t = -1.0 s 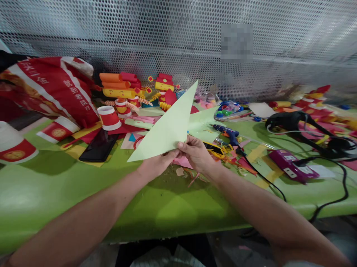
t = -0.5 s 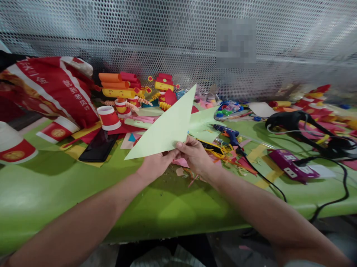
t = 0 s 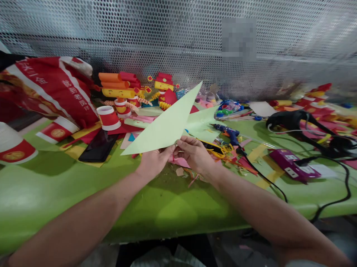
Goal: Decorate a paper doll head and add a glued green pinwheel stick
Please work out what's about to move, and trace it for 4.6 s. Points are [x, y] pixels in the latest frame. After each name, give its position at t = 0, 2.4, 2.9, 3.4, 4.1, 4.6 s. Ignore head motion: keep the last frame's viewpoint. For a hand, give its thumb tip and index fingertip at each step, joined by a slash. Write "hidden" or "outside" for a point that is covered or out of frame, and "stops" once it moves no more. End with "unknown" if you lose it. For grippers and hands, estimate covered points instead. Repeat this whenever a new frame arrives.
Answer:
light green triangular paper: [168, 128] [171, 128] [169, 133] [174, 129] [172, 135] [173, 131]
right hand: [177, 142]/[177, 144] [180, 139]/[184, 144] [180, 140]/[186, 147] [180, 139]/[182, 143] [181, 138]/[186, 146] [179, 138]/[184, 143]

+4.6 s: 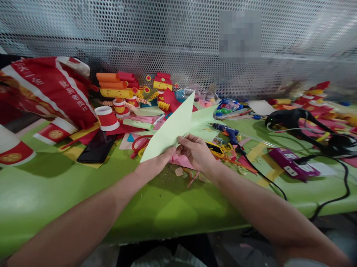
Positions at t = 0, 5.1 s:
left hand: [175, 146]/[175, 144] [174, 145]/[173, 152]

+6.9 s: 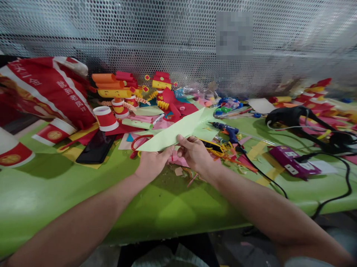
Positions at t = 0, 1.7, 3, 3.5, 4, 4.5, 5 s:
light green triangular paper: [172, 134] [174, 128] [178, 141] [179, 138] stops
right hand: [177, 136]/[179, 140] [182, 133]/[185, 137] [172, 144]/[173, 144] [174, 141]/[175, 139] [175, 141]/[176, 138] stops

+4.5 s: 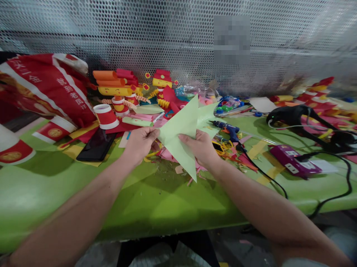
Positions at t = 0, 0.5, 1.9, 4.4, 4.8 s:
light green triangular paper: [181, 135] [180, 136] [177, 137] [173, 145] [167, 186]
right hand: [177, 137]/[178, 135] [177, 137]/[177, 135] [176, 139]/[176, 136] [186, 129]/[184, 124] [183, 150]/[180, 149]

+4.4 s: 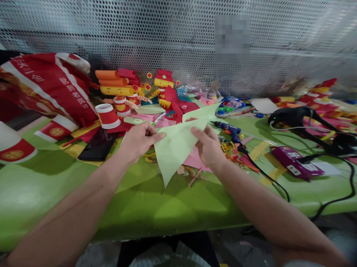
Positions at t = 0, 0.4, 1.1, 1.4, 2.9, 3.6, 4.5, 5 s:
light green triangular paper: [175, 145] [169, 187] [171, 177] [172, 176] [171, 170] [171, 166] [172, 165] [172, 163]
right hand: [189, 130]/[187, 125] [185, 150]/[182, 149] [173, 153]/[179, 160] [173, 149]/[176, 156] [175, 147]/[176, 153] [175, 150]/[175, 151] [174, 149]/[175, 153] [173, 149]/[178, 154]

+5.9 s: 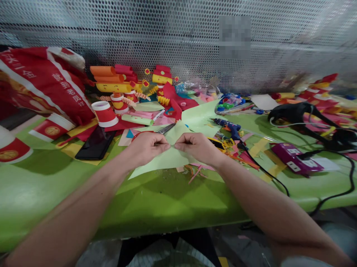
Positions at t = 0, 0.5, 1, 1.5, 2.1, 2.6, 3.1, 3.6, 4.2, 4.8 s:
left hand: [170, 147]/[164, 152] [170, 146]/[157, 153] [169, 149]/[162, 153] [170, 148]/[159, 154] [168, 149]/[157, 156] [167, 152]/[162, 155] [170, 150]/[159, 160] [167, 152]/[160, 158] [163, 153]/[164, 157] [163, 153]/[168, 157]
right hand: [174, 147]/[177, 150] [173, 149]/[177, 151] [174, 147]/[181, 154] [174, 151]/[181, 153] [177, 149]/[179, 157] [178, 154]/[178, 155] [177, 155]/[178, 155] [178, 152]/[175, 155] [179, 155]/[178, 157] [177, 154]/[175, 155]

